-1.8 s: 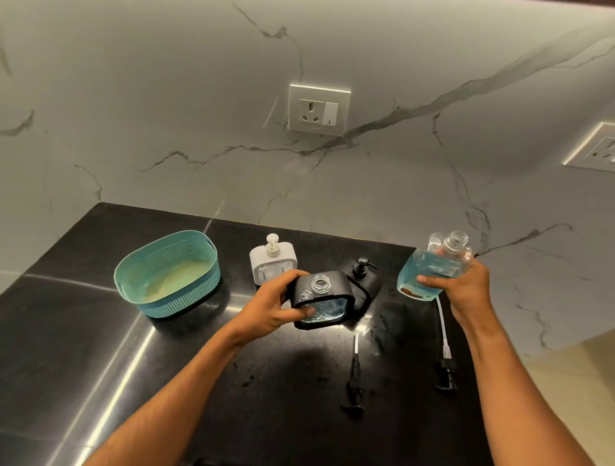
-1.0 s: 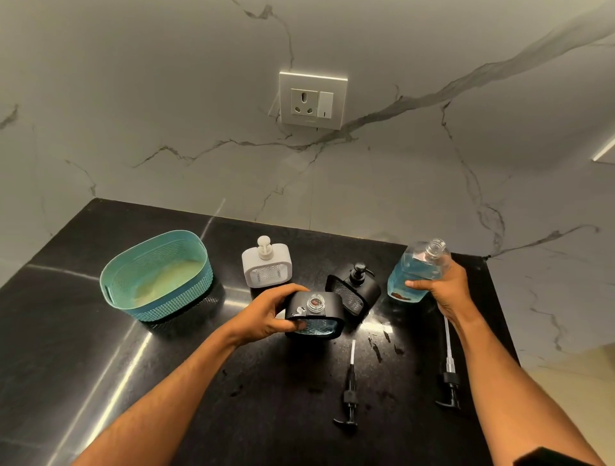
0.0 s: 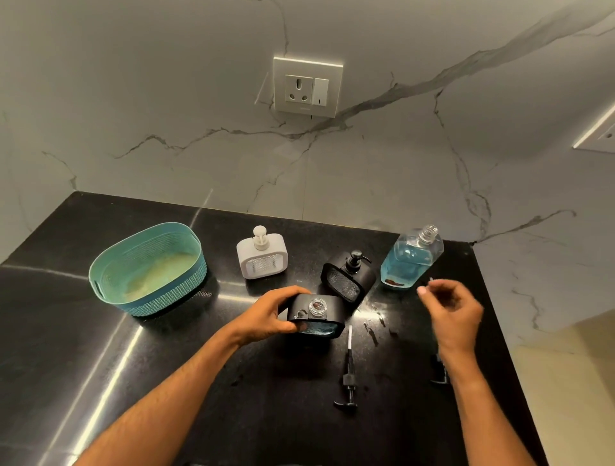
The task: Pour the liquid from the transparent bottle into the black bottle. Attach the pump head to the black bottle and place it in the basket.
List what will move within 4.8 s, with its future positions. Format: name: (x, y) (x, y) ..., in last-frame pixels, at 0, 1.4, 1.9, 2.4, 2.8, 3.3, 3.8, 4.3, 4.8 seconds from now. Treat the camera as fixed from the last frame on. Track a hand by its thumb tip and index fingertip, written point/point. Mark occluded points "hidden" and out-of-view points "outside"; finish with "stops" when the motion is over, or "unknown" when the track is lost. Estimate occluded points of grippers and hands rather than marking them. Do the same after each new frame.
black dispenser bottle: (316, 316) (309, 345) (304, 344) (297, 345) (296, 343) (297, 343) (297, 343) (296, 343) (307, 343)
black pump head with short tube: (349, 380) (354, 337) (324, 329) (313, 328) stops
left hand: (304, 324)/(311, 296) (295, 357)/(307, 322) (304, 355)/(309, 318) (304, 353)/(311, 317) (303, 353)/(309, 317) (303, 353)/(310, 317) (303, 354)/(309, 317) (302, 353)/(310, 317) (303, 356)/(304, 313)
right hand: (418, 290)/(428, 284) (337, 348)/(347, 320) (314, 346)/(317, 319) (294, 349)/(309, 313) (301, 351)/(314, 313) (307, 350)/(315, 314) (303, 348)/(317, 313) (302, 347)/(319, 318) (318, 363)/(327, 320)

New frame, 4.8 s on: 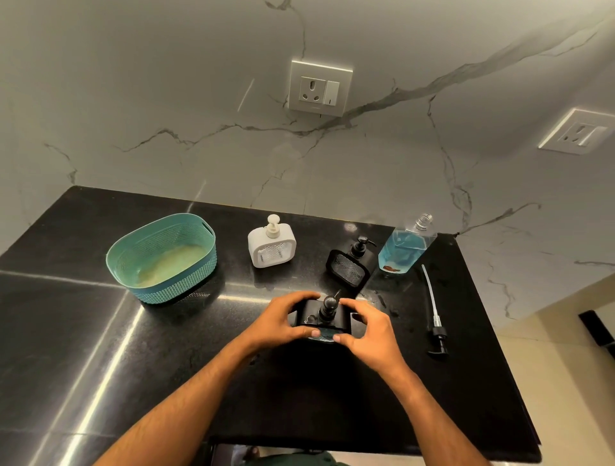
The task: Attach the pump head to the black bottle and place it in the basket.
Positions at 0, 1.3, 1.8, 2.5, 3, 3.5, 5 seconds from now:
black dispenser bottle: (323, 320) (208, 247) (174, 225) (187, 237) (191, 236) (181, 232) (183, 227)
black pump head with short tube: (329, 306) (212, 218) (171, 198) (187, 222) (188, 218) stops
left hand: (321, 331)/(318, 293) (193, 244)/(195, 209) (155, 217)/(168, 189) (170, 236)/(185, 213) (178, 238)/(178, 214) (207, 246)/(172, 223) (210, 245)/(175, 217)
right hand: (334, 338)/(340, 299) (217, 257)/(229, 227) (167, 232)/(185, 216) (182, 250)/(203, 234) (181, 238)/(204, 220) (180, 216)/(190, 209) (190, 219)/(199, 211)

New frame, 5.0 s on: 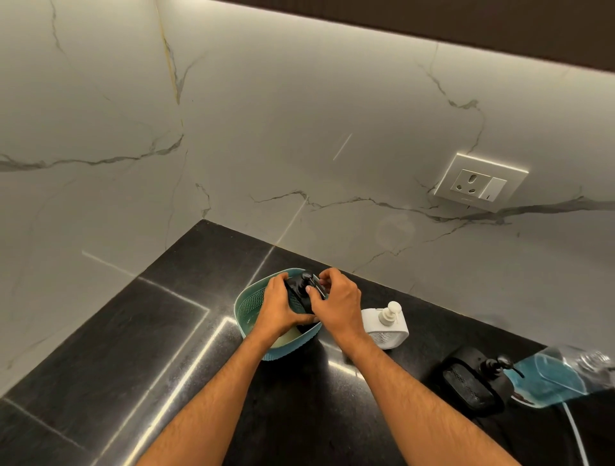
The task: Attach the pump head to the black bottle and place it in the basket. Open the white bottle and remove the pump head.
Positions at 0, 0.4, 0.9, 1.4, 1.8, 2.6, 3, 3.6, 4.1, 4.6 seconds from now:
white dispenser bottle: (385, 329) (385, 329) (385, 329) (383, 329) (392, 343) (423, 446) (429, 455) (429, 450) (437, 454) (440, 439)
white pump head: (390, 312) (390, 312) (390, 312) (385, 311) (394, 326) (443, 424) (457, 437) (463, 444) (466, 438) (517, 431)
left hand: (320, 317)/(290, 277) (349, 318)/(311, 261) (395, 349)/(369, 292) (380, 343)/(368, 308) (392, 357)/(380, 326) (441, 463)/(418, 421) outside/(427, 431) outside/(431, 436) outside/(434, 432) (441, 456)/(425, 417)
right hand: (309, 287)/(320, 281) (350, 293)/(365, 280) (413, 329)/(425, 303) (392, 336)/(392, 307) (401, 351)/(404, 323) (440, 452)/(433, 409) (440, 457)/(447, 395) (438, 462)/(459, 378) (450, 447)/(454, 407) (492, 441)/(502, 406)

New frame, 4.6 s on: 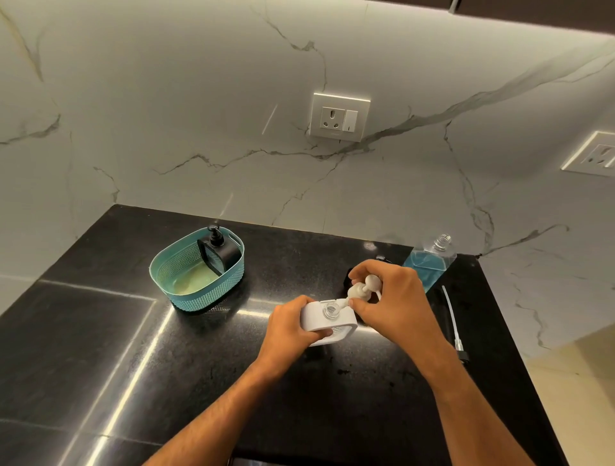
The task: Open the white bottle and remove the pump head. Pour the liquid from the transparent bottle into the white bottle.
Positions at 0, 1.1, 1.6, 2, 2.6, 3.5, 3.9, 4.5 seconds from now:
transparent bottle of blue liquid: (428, 263) (428, 263) (428, 263) (428, 263) (426, 265) (429, 272) (443, 285) (400, 299)
white dispenser bottle: (329, 321) (322, 323) (327, 320) (343, 305) (366, 296) (374, 295) (364, 299) (336, 301)
white pump head: (363, 289) (372, 353) (373, 353) (375, 362) stops
left hand: (332, 333)/(319, 310) (325, 335)/(312, 312) (330, 331)/(317, 309) (344, 318)/(334, 296) (367, 307)/(357, 284) (376, 307)/(362, 285) (371, 309)/(354, 290) (348, 311)/(323, 301)
right hand: (349, 302)/(352, 276) (365, 364)/(370, 350) (361, 352)/(375, 338) (408, 310)/(433, 291) (417, 278)/(443, 252) (416, 279)/(432, 264) (427, 288)/(450, 275) (388, 308)/(416, 287)

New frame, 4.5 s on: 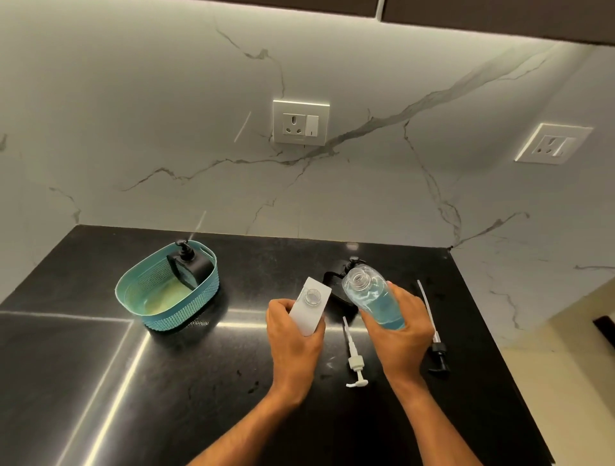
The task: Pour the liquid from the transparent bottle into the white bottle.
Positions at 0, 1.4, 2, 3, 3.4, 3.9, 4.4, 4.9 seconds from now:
white dispenser bottle: (309, 306) (302, 299) stops
left hand: (323, 315)/(297, 308) (320, 310)/(284, 283) stops
right hand: (362, 308)/(388, 285) (351, 309)/(368, 277) (347, 309)/(364, 273) (351, 307)/(362, 269) stops

